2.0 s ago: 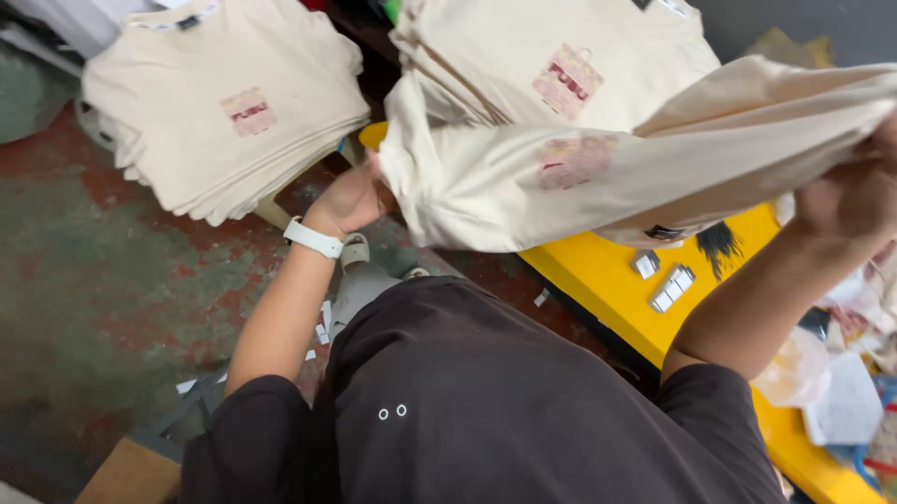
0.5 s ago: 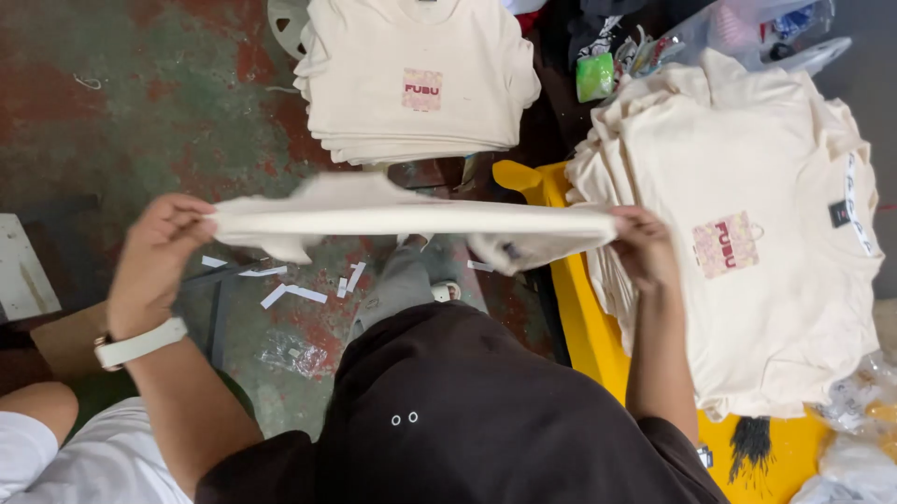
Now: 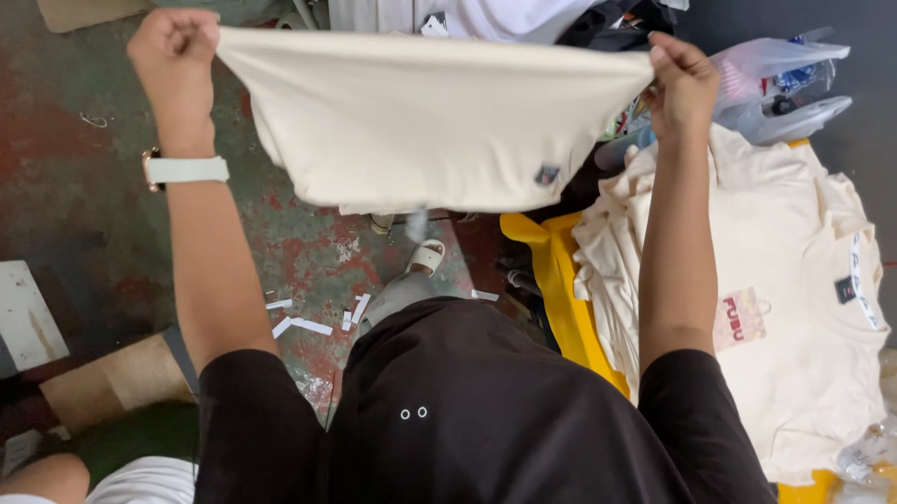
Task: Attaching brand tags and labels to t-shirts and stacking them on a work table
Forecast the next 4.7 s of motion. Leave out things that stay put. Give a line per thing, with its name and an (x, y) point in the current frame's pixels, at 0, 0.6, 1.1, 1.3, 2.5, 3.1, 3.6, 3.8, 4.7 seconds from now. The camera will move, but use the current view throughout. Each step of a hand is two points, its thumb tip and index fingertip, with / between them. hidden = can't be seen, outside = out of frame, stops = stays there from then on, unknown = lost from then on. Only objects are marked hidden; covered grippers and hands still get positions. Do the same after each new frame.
cream FUBU t-shirt: (428, 119) (428, 124) (431, 139) (428, 136) (423, 109) stops
small black barcode hang tag: (686, 477) (686, 477) (686, 477) (686, 477) (686, 477) (686, 477) (679, 480) outside outside
left hand: (208, 32)/(213, 31) (310, 175)/(312, 173) (393, 95)/(398, 80) (419, 68)/(415, 42) (403, 125)/(407, 107) (731, 310)/(746, 318) (731, 502)/outside outside outside
right hand: (656, 51)/(659, 39) (546, 178)/(546, 176) (498, 276)/(502, 267) (535, 308)/(532, 299) (467, 224)/(459, 217) (603, 407)/(600, 394) (661, 472)/(670, 482) (704, 499)/(705, 502) outside

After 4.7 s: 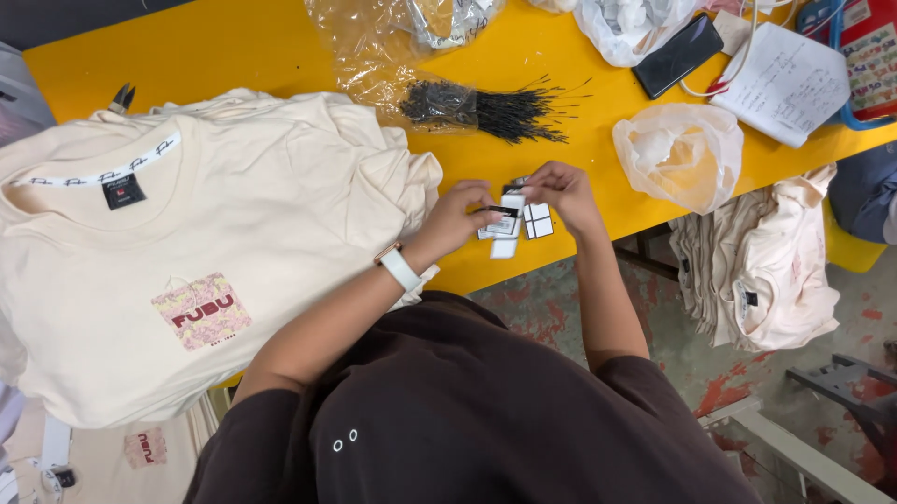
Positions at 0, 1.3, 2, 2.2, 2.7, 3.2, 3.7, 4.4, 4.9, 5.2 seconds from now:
small black barcode hang tag: (500, 218) (421, 204) (254, 298) (228, 291) (173, 277) (132, 266) (193, 280) (222, 257) (212, 252) (212, 252)
long tag with white squares: (506, 230) (429, 228) (275, 276) (225, 291) (88, 333) (153, 297) (177, 305) (214, 269) (183, 305) (184, 304)
thin black tag string: hidden (533, 79) (285, 273) (247, 285) (172, 302) (143, 208) (175, 228) (186, 231) (193, 219) (194, 216)
left hand: (495, 214)/(493, 206) (424, 197)/(418, 175) (277, 290)/(275, 274) (236, 305)/(237, 294) (140, 348)/(153, 351) (133, 254)/(102, 245) (112, 208)/(113, 214) (238, 295)/(239, 303) (236, 270)/(242, 274) (239, 268)/(244, 268)
right hand: (523, 190)/(525, 182) (549, 56)/(552, 61) (293, 273)/(288, 281) (257, 286)/(246, 294) (214, 283)/(201, 277) (168, 170)/(162, 167) (167, 195)/(142, 170) (125, 233)/(107, 184) (172, 186)/(151, 181) (166, 186)/(155, 182)

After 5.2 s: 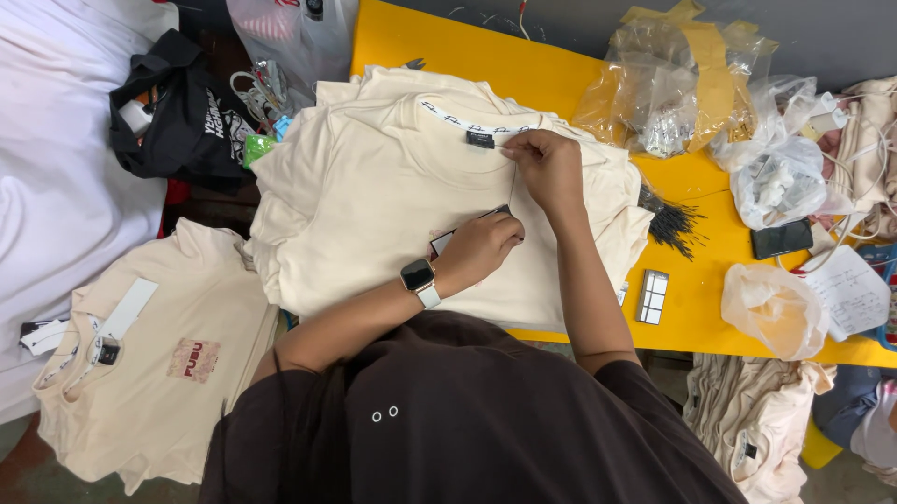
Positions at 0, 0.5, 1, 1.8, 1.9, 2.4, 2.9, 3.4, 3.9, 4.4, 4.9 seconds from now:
small black barcode hang tag: (498, 214) (498, 202) (461, 188) (455, 187) (456, 191) (462, 192) (471, 188) stops
long tag with white squares: (444, 242) (447, 231) (450, 219) (447, 218) (447, 221) (452, 222) (455, 214) stops
thin black tag string: (512, 182) (505, 182) (478, 161) (459, 163) (458, 166) (454, 167) (457, 168) (444, 157) stops
black thread snips: (412, 64) (412, 64) (412, 64) (412, 64) (412, 64) (412, 64) (401, 72) (405, 77) (403, 43) (416, 108) (442, 113)
left hand: (515, 236)/(518, 238) (512, 221)/(517, 219) (464, 174)/(462, 169) (448, 158)/(450, 159) (447, 160)/(451, 163) (443, 169)/(451, 167) (384, 80)/(370, 65) (417, 83)/(393, 72) (404, 47)/(389, 37) (413, 105)/(410, 92) (428, 112)/(426, 107)
right hand: (508, 151)/(508, 145) (481, 157)/(500, 126) (449, 126)/(447, 118) (455, 152)/(456, 153) (454, 156)/(454, 158) (451, 159)/(456, 164) (482, 171)/(484, 166) (444, 105)/(433, 100) (448, 97)/(448, 102) (442, 102)/(446, 107) (448, 95)/(454, 104)

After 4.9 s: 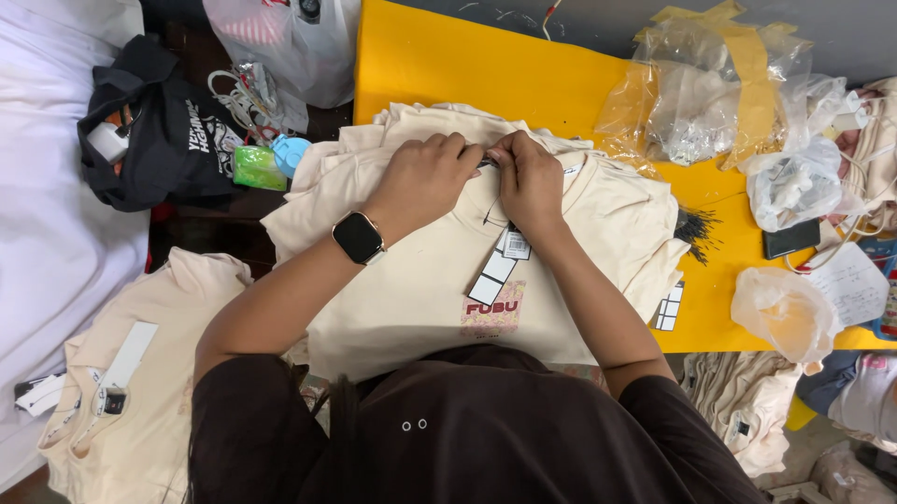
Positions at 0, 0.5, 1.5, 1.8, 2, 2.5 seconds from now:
black thread snips: (481, 158) (508, 138) (521, 165) (520, 152) (417, 23) (493, 28)
left hand: (471, 166)/(467, 159) (508, 149)/(498, 137) (507, 176)/(508, 160) (504, 161)/(508, 144) (413, 55)/(411, 31) (487, 41)/(479, 23)
right hand: (493, 146)/(499, 155) (561, 167)/(567, 165) (537, 159)/(537, 166) (579, 145)/(571, 155) (651, 157)/(640, 169) (590, 160)/(581, 160)

